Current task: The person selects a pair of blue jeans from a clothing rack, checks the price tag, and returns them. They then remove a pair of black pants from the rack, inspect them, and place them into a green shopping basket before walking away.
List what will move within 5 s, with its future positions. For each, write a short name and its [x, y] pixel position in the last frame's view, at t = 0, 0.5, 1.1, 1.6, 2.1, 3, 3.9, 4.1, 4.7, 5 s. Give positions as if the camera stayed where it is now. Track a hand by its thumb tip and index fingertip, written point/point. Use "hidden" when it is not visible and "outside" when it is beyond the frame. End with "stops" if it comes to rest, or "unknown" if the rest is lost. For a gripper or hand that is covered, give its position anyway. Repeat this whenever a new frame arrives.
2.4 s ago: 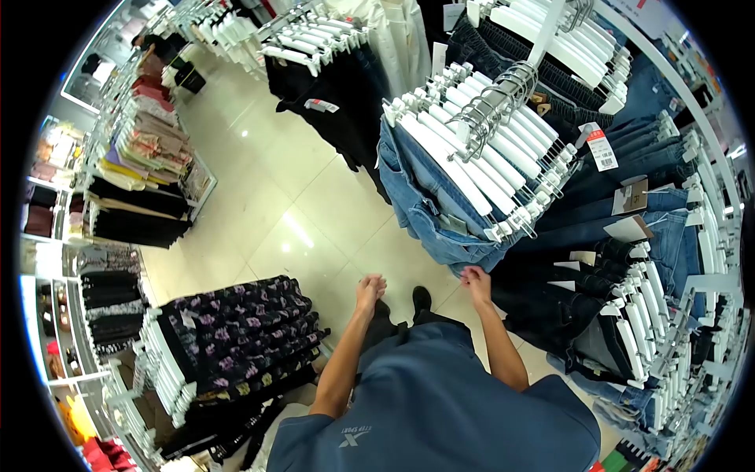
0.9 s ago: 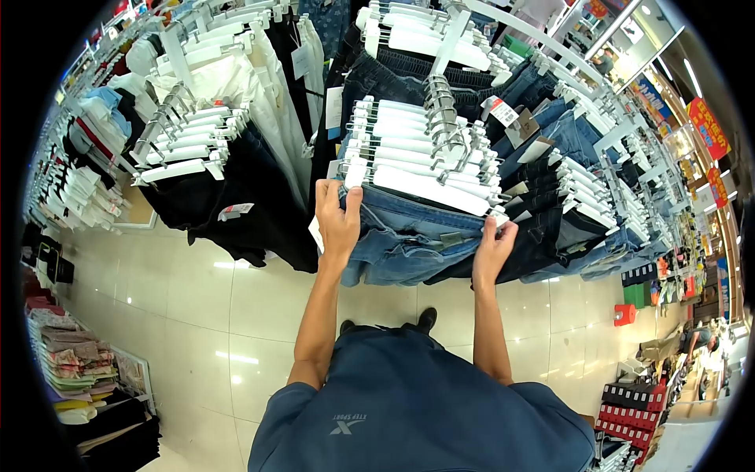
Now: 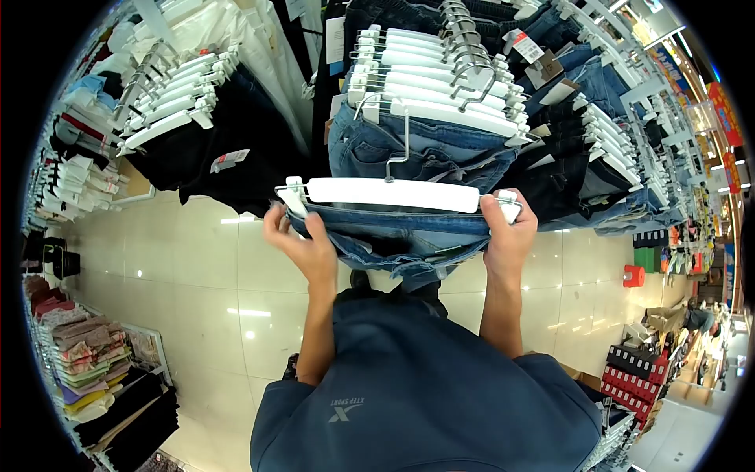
blue denim shorts on white clip hanger: [396, 227] [387, 227] [381, 222] [375, 220] [389, 205] [390, 199] [407, 195] [404, 195] [398, 197] [408, 212]
left hand: [310, 214]/[278, 205] [431, 270]/[430, 251] [423, 248]/[427, 259] [409, 246]/[418, 250] [442, 280]/[453, 262] [420, 267]/[422, 245] [421, 266]/[429, 271] [423, 264]/[430, 271] [412, 259]/[424, 270] [334, 227]/[347, 230]
right hand: [483, 196]/[489, 204] [441, 199]/[455, 206] [435, 189]/[448, 194] [433, 176]/[445, 183] [481, 177]/[484, 178] [489, 168]/[490, 161] [479, 174]/[486, 169] [474, 175]/[480, 171] [467, 176]/[474, 166] [500, 184]/[507, 181]

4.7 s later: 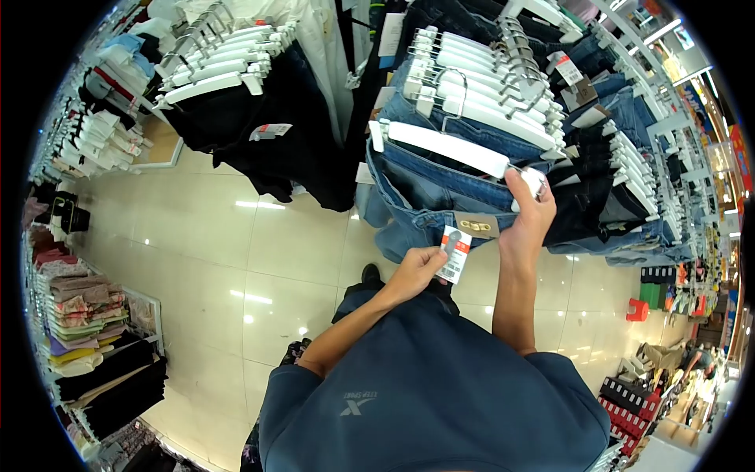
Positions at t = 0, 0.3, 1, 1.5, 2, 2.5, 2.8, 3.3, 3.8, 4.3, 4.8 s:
blue denim shorts on white clip hanger: [436, 191] [445, 204] [472, 214] [469, 217] [471, 207] [472, 207] [474, 207] [478, 206] [475, 203] [471, 209] [475, 237]
left hand: [445, 251]/[453, 265] [370, 212]/[381, 217] [356, 199]/[364, 205] [355, 196]/[360, 195] [403, 203]/[406, 199] [388, 201]/[382, 191] [380, 200]/[382, 189] [378, 196]/[387, 189] [374, 197]/[385, 188] [369, 198]/[360, 179] [417, 216]/[416, 190]
right hand: [514, 174]/[520, 167] [543, 186]/[547, 186] [588, 213]/[593, 205] [587, 216]/[590, 203] [589, 212]/[594, 199] [592, 209]/[595, 201] [588, 208]/[593, 201] [591, 210]/[595, 204] [586, 205]/[592, 198] [583, 207]/[587, 203] [565, 242]/[571, 224]

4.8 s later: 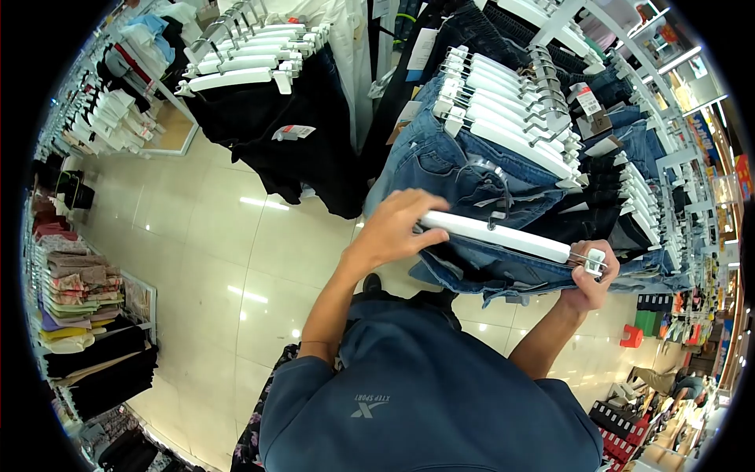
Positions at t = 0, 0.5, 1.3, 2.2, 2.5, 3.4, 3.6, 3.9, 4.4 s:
blue denim shorts on white clip hanger: [495, 260] [495, 283] [467, 255] [487, 246] [500, 259] [502, 245] [493, 239] [482, 237] [480, 232]
left hand: [441, 235]/[442, 209] [469, 319]/[484, 300] [494, 299]/[504, 271] [509, 290]/[517, 272] [453, 258]/[455, 245] [423, 216]/[433, 226] [401, 208]/[425, 209] [384, 206]/[411, 203] [374, 204]/[402, 197]
right hand: [579, 271]/[584, 254] [565, 261]/[558, 246] [517, 255]/[499, 236] [526, 252]/[513, 250] [545, 258]/[528, 260] [590, 237]/[576, 253] [582, 236]/[563, 245] [575, 234]/[554, 246] [564, 224]/[545, 232]

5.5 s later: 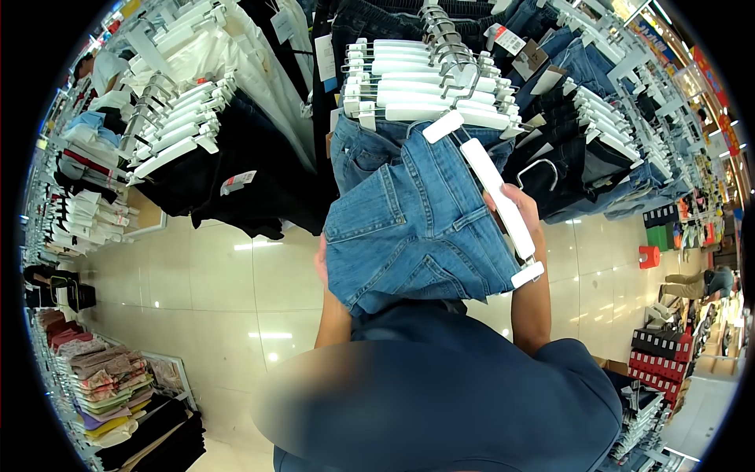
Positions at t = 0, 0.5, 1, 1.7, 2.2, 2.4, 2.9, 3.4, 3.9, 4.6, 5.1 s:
blue denim shorts on white clip hanger: [419, 224] [427, 242] [443, 247] [483, 233] [470, 228] [458, 239] [439, 240] [430, 225] [444, 178] [438, 166] [434, 167]
left hand: [320, 237]/[343, 216] [389, 238]/[407, 239] [443, 267]/[432, 252] [462, 307]/[445, 253] [396, 262]/[404, 238] [389, 254]/[391, 236] [314, 199]/[340, 197] [330, 179]/[356, 188] [351, 132]/[372, 143] [358, 123]/[371, 127] [360, 120]/[366, 123]
right hand: [502, 186]/[492, 207] [473, 220]/[472, 246] [479, 229]/[474, 245] [511, 226]/[516, 214] [493, 232]/[501, 214] [498, 227]/[490, 209] [587, 225]/[580, 209] [524, 207]/[508, 203] [539, 143]/[526, 142] [522, 136]/[512, 134] [521, 136]/[511, 133]

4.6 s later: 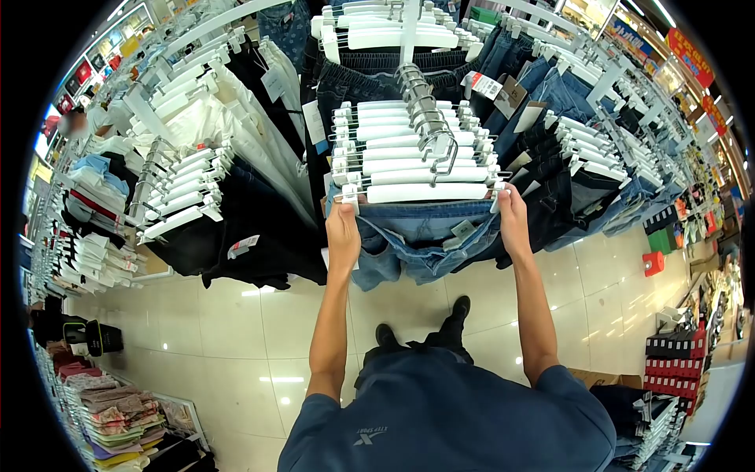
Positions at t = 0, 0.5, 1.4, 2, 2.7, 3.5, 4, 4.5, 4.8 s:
blue denim shorts on white clip hanger: [425, 229] [421, 229] [417, 235] [417, 236] [405, 237] stops
left hand: [346, 201]/[359, 199] [348, 196]/[355, 193] [339, 241]/[345, 228] [353, 269]/[351, 261] [350, 351]/[348, 349] [352, 335]/[354, 330] [362, 374]/[365, 372] [359, 381]/[360, 384] [341, 373]/[345, 376]
right hand: [502, 189]/[493, 186] [501, 189]/[492, 185] [487, 236]/[486, 217] [479, 242]/[476, 241] [478, 325]/[482, 330] [430, 289]/[430, 289] [447, 321]/[448, 322] [437, 310]/[437, 312] [418, 309]/[418, 311]

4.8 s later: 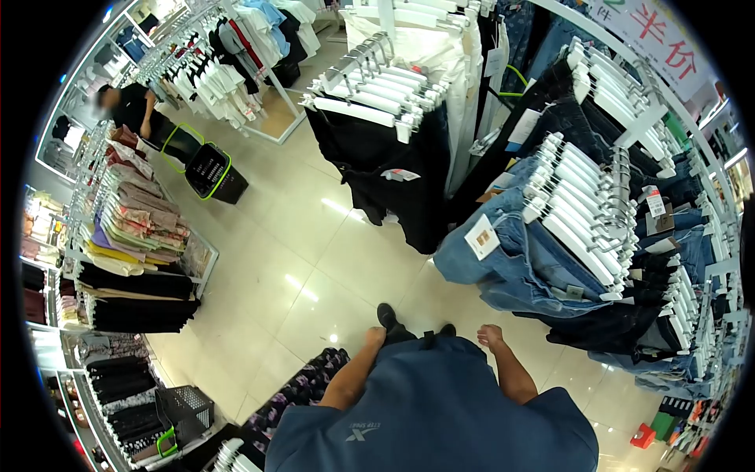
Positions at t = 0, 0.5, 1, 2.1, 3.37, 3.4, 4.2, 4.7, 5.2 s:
black shorts on white clip hanger: [373, 168] [373, 168] [373, 168] [344, 173] [346, 200] [348, 199] [380, 219] [373, 214] [373, 225]
left hand: [382, 326]/[382, 331] [336, 278]/[340, 280] [302, 178]/[307, 178] [291, 121]/[293, 133] [299, 169]/[300, 149] [302, 183]/[306, 162] [354, 251]/[347, 258] [350, 254]/[337, 259] [331, 220]/[335, 211]
right hand: [481, 324]/[479, 325] [433, 210]/[430, 209] [415, 143]/[423, 138] [401, 133]/[389, 141] [385, 200]/[394, 198] [384, 198]/[394, 197] [399, 230]/[411, 229] [402, 228]/[415, 226] [403, 240]/[415, 239]

